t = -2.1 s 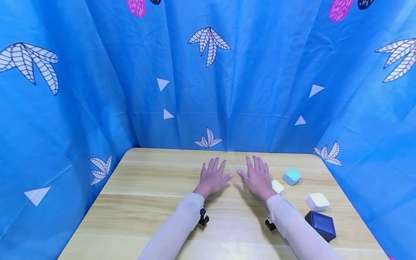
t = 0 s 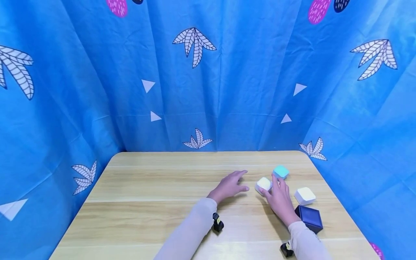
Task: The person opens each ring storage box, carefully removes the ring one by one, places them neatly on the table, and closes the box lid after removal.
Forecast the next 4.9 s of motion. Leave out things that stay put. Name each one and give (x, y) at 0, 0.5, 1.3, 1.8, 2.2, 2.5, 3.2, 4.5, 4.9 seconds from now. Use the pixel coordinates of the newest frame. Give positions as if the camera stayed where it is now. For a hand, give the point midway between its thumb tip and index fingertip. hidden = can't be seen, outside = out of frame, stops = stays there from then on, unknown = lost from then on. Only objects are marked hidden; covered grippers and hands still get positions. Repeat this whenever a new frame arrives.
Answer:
small white ring box: (263, 186) (264, 186) (265, 186) (265, 185) (264, 185) (263, 185) (255, 186) (235, 188) (229, 189)
left hand: (246, 180) (257, 182) (260, 182) (262, 185) (262, 185) (260, 186) (252, 187) (232, 191) (226, 191)
right hand: (266, 181) (267, 185) (267, 188) (265, 188) (265, 189) (263, 189) (256, 188) (236, 190) (230, 190)

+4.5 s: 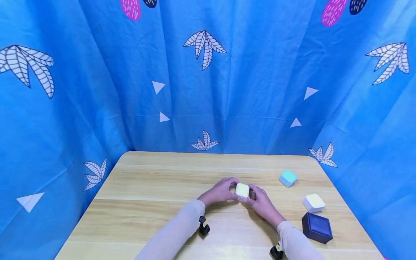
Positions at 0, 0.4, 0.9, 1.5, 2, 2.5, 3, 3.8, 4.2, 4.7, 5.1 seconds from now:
small white ring box: (242, 191) (236, 191) (228, 192) (220, 193) (214, 195) (207, 196) (199, 197) (190, 198) (186, 198) (179, 199) (177, 199)
left hand: (239, 194) (232, 193) (225, 194) (216, 195) (210, 196) (203, 198) (196, 198) (186, 200) (181, 200) (175, 200) (172, 200)
right hand: (242, 193) (236, 193) (228, 194) (219, 196) (213, 197) (207, 198) (200, 199) (190, 201) (186, 200) (179, 201) (177, 200)

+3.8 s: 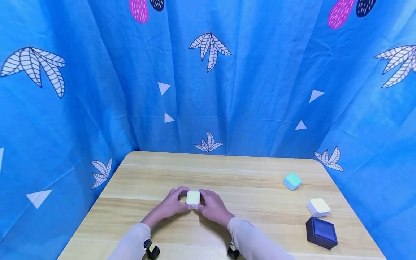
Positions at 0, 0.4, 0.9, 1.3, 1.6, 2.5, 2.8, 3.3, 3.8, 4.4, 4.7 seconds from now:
small white ring box: (193, 199) (189, 199) (182, 199) (180, 199) (177, 198) stops
left hand: (189, 200) (184, 200) (178, 200) (175, 200) stops
right hand: (193, 201) (189, 201) (183, 201) (180, 200) (178, 200) (176, 199) (176, 199) (175, 199) (176, 196) (177, 192) (177, 190)

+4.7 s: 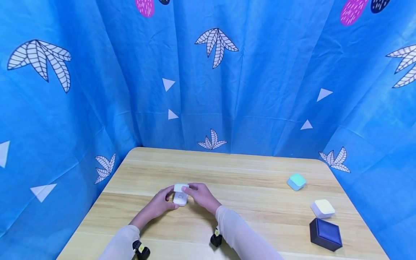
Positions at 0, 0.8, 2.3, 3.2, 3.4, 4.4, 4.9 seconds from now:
right hand: (180, 187) (182, 187) (178, 197) stops

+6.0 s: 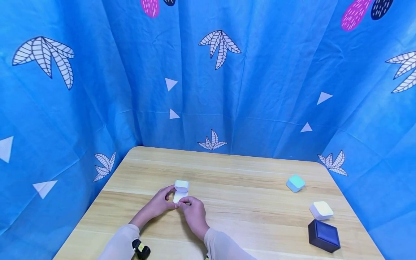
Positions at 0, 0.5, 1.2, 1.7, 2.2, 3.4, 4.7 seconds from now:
thin silver ring: (179, 205) (174, 213) (172, 221) (172, 223) (172, 223) hidden (172, 224)
right hand: (175, 204) (171, 211) (168, 221) (168, 222) (168, 222) (168, 213) (178, 194)

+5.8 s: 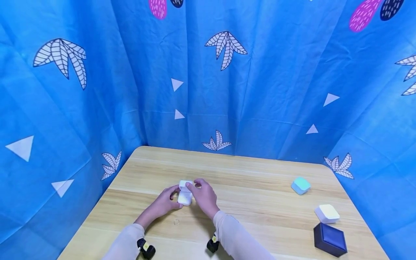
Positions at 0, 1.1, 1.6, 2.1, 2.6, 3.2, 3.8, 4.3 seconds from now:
right hand: (187, 183) (185, 185) (185, 186) (184, 189) (184, 193) (184, 197) stops

